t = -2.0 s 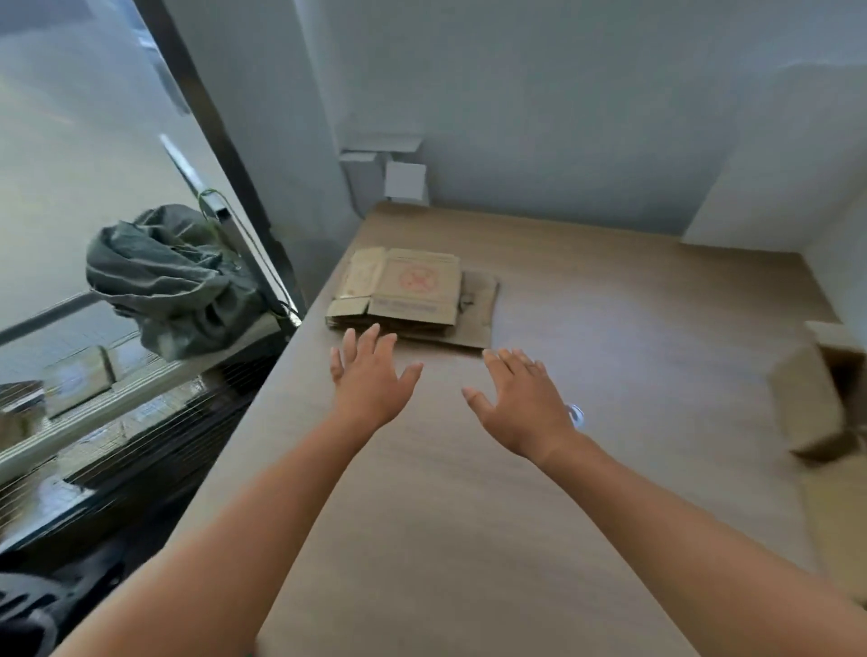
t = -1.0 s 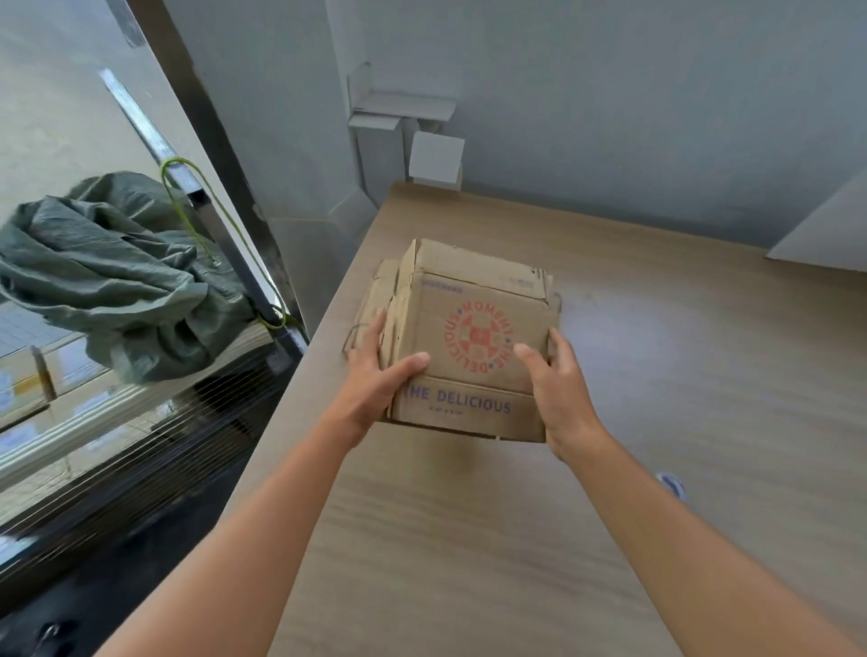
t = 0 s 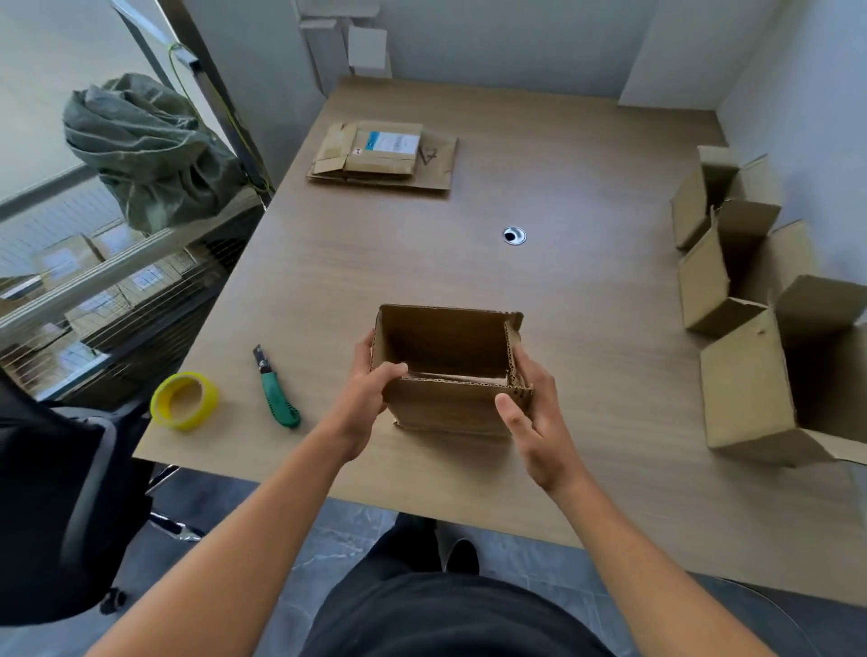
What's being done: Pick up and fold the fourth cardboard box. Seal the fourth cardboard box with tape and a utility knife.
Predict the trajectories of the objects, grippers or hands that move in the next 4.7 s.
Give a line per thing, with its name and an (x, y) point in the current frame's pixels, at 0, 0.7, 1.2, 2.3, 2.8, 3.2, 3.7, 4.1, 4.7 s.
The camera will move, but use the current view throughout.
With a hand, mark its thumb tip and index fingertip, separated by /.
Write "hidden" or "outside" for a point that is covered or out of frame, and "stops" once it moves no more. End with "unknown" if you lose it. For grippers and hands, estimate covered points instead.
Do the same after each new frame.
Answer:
cardboard box with red round logo: (450, 370) (464, 377) (460, 376) (444, 377) (368, 358) (346, 358) (355, 359) (387, 351) (417, 349)
yellow tape roll: (184, 401) (184, 401) (184, 401) (184, 401) (184, 401) (193, 389) (342, 315) (370, 323) (381, 328)
left hand: (408, 365)/(393, 331) (414, 370)/(399, 345) (427, 359)/(417, 348) (408, 354)/(411, 340) (227, 406)/(185, 395) (201, 408)/(197, 413) (338, 350)/(347, 332) (372, 353)/(374, 342) (398, 349)/(381, 346)
right hand: (502, 395)/(512, 346) (511, 396)/(511, 366) (508, 378)/(509, 367) (432, 381)/(447, 336) (374, 366)/(392, 328) (360, 363)/(383, 326) (363, 376)/(388, 324) (398, 349)/(398, 348) (454, 353)/(456, 346)

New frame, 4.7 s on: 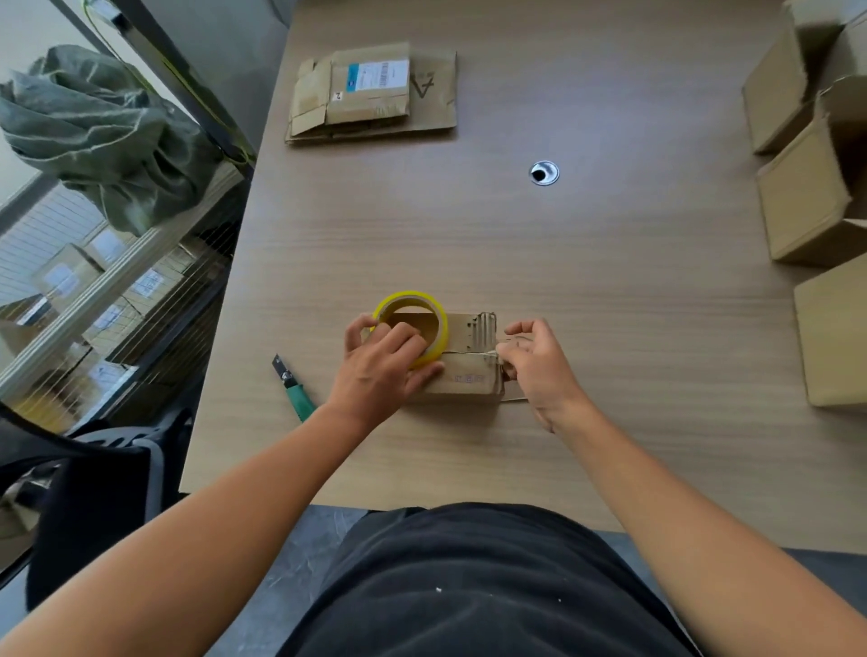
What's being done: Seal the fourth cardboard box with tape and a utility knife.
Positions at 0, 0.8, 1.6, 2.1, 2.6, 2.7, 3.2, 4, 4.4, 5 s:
cardboard box with red round logo: (458, 359) (461, 354) (424, 357) (418, 356) (425, 350) (417, 352) (428, 350) (424, 356) (413, 350) (397, 347)
yellow tape roll: (409, 326) (415, 321) (295, 354) (315, 363) (326, 359) (327, 358) (327, 355) (334, 367) (325, 370) (278, 343)
green utility knife: (295, 390) (295, 390) (295, 390) (295, 390) (295, 390) (295, 390) (298, 396) (368, 352) (360, 366) (356, 372)
left hand: (434, 354)/(413, 351) (438, 348)/(414, 343) (366, 335)/(349, 326) (363, 342)/(353, 325) (361, 340)/(377, 316) (365, 341)/(378, 316) (367, 340)/(377, 316) (370, 342)/(373, 319) (341, 357)/(344, 348) (300, 342)/(298, 345)
right hand: (500, 347)/(501, 339) (485, 326)/(492, 297) (455, 332)/(466, 286) (458, 332)/(460, 290) (469, 316)/(504, 284) (442, 339)/(471, 296) (299, 423)/(319, 390) (366, 369)/(396, 353) (361, 376)/(394, 376) (351, 382)/(380, 378)

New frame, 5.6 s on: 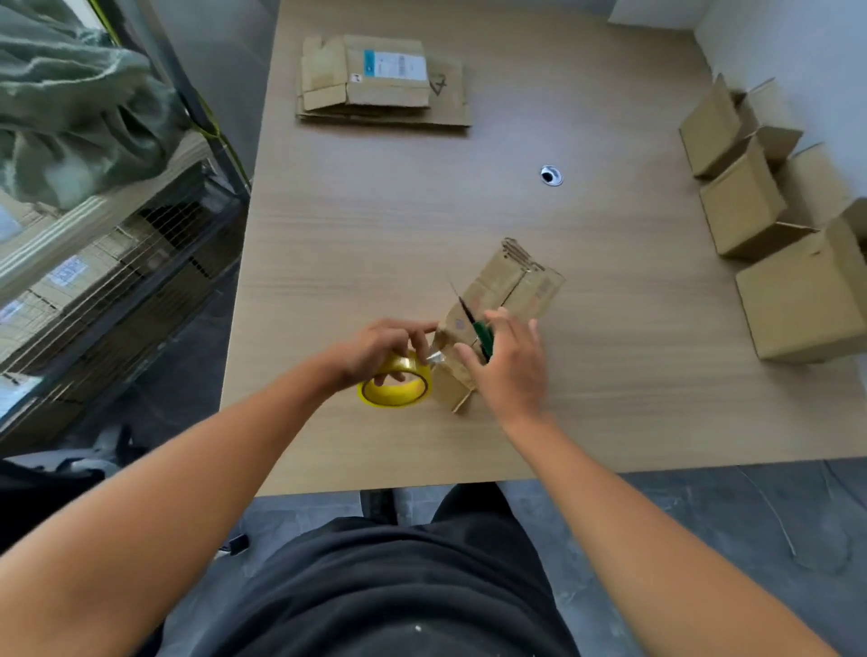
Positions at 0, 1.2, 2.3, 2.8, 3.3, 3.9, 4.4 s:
cardboard box with red round logo: (504, 305) (552, 317) (478, 302) (469, 297) (472, 304) stops
yellow tape roll: (394, 382) (544, 372) (394, 276) (400, 293) (389, 290) (420, 279) (511, 342)
green utility knife: (481, 331) (614, 335) (534, 251) (475, 249) (450, 282) (494, 234) (558, 292)
left hand: (405, 350)/(423, 364) (550, 359)/(575, 345) (441, 245)/(420, 264) (441, 255)/(421, 273) (420, 265)/(420, 263) (426, 249)/(438, 250) (518, 316)/(518, 295)
right hand: (457, 350)/(486, 321) (569, 348)/(580, 367) (509, 244)/(510, 259) (464, 257)/(478, 272) (447, 280)/(466, 293) (478, 242)/(478, 260) (527, 313)/(540, 326)

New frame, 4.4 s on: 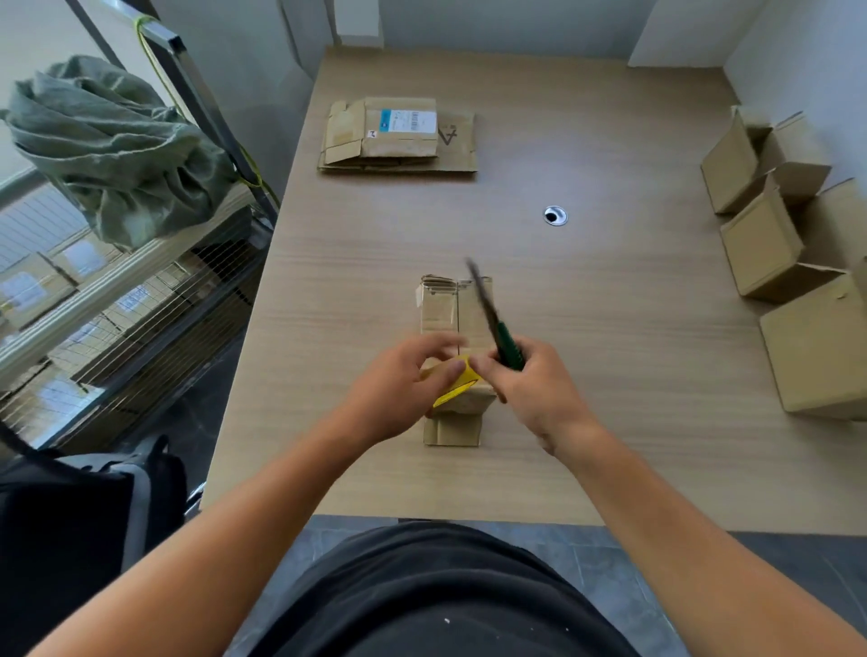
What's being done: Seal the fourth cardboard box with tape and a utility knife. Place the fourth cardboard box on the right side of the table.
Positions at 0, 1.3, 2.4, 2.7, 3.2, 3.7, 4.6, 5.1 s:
cardboard box with red round logo: (454, 339) (452, 352) (416, 338) (390, 336) (390, 336) (390, 336) (468, 318) (485, 309)
yellow tape roll: (455, 385) (386, 410) (286, 418) (262, 419) (258, 426) (256, 426) (261, 432) (261, 432)
green utility knife: (503, 339) (526, 350) (417, 401) (356, 402) (370, 406) (355, 410) (369, 392) (369, 392)
left hand: (461, 360)/(467, 340) (422, 380)/(415, 387) (321, 390)/(317, 391) (300, 444)/(298, 439) (304, 429)/(311, 397) (312, 426)/(290, 387) (453, 331)/(430, 307) (455, 260)/(455, 270)
right hand: (474, 357)/(482, 371) (505, 363)/(523, 373) (401, 411)/(420, 407) (346, 414)/(370, 413) (359, 415)/(382, 423) (340, 428)/(368, 407) (486, 347)/(493, 327) (503, 330)/(507, 309)

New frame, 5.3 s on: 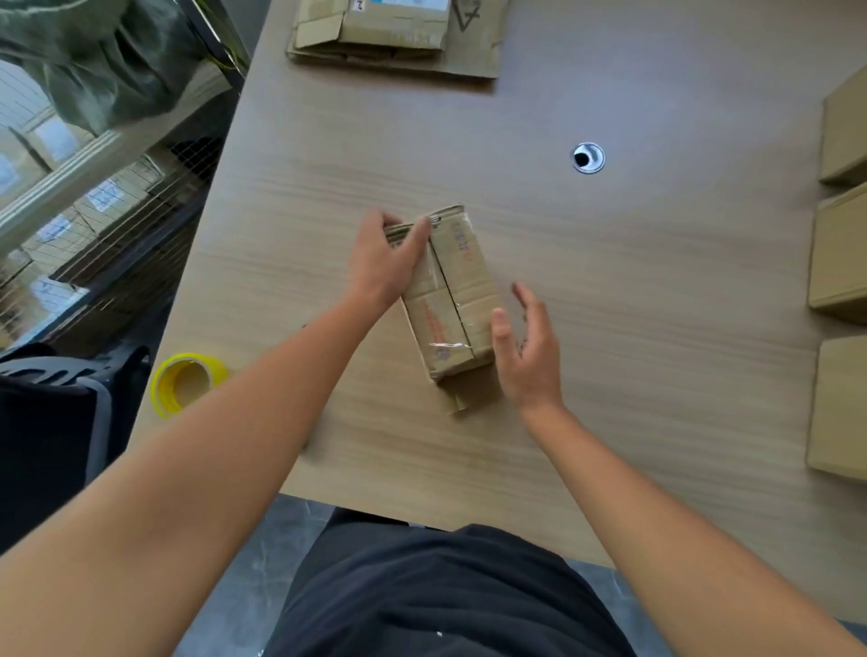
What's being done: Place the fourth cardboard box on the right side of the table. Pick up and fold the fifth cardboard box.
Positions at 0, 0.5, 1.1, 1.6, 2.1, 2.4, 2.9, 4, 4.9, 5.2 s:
cardboard box with red round logo: (448, 295) (492, 313) (524, 289) (473, 373) (500, 383) (541, 395) (687, 220) (841, 85) stops
cardboard box with blue and white label: (373, 26) (373, 26) (373, 26) (373, 26) (373, 26) (373, 26) (373, 26) (373, 26) outside (446, 173)
left hand: (424, 219)/(410, 230) (440, 265)/(416, 288) (432, 295)/(431, 266) (452, 326)/(400, 325) (428, 353)/(446, 346) (476, 382)/(477, 376) (640, 237)/(653, 245) (550, 4)/outside outside (383, 198)/(357, 137)
right hand: (496, 309)/(514, 288) (554, 313)/(566, 311) (621, 326)/(622, 342) (531, 432)/(535, 416) (557, 429)/(561, 427) (602, 457)/(588, 476) outside (613, 5)/outside outside (512, 144)/(507, 146)

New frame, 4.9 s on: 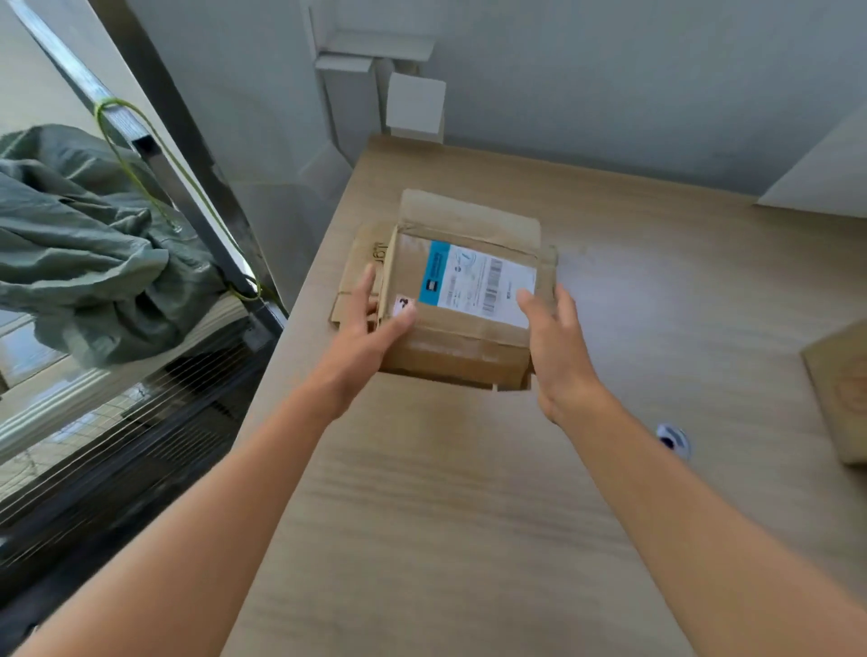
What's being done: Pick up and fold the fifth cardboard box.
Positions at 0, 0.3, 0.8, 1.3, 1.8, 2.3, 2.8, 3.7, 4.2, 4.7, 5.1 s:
cardboard box with blue and white label: (463, 291) (570, 553) outside outside outside outside outside outside outside outside outside
left hand: (419, 306)/(377, 264) outside/(469, 544) outside outside outside outside outside outside outside outside outside
right hand: (519, 290)/(540, 272) (714, 595)/(681, 563) outside outside outside outside outside outside outside outside outside

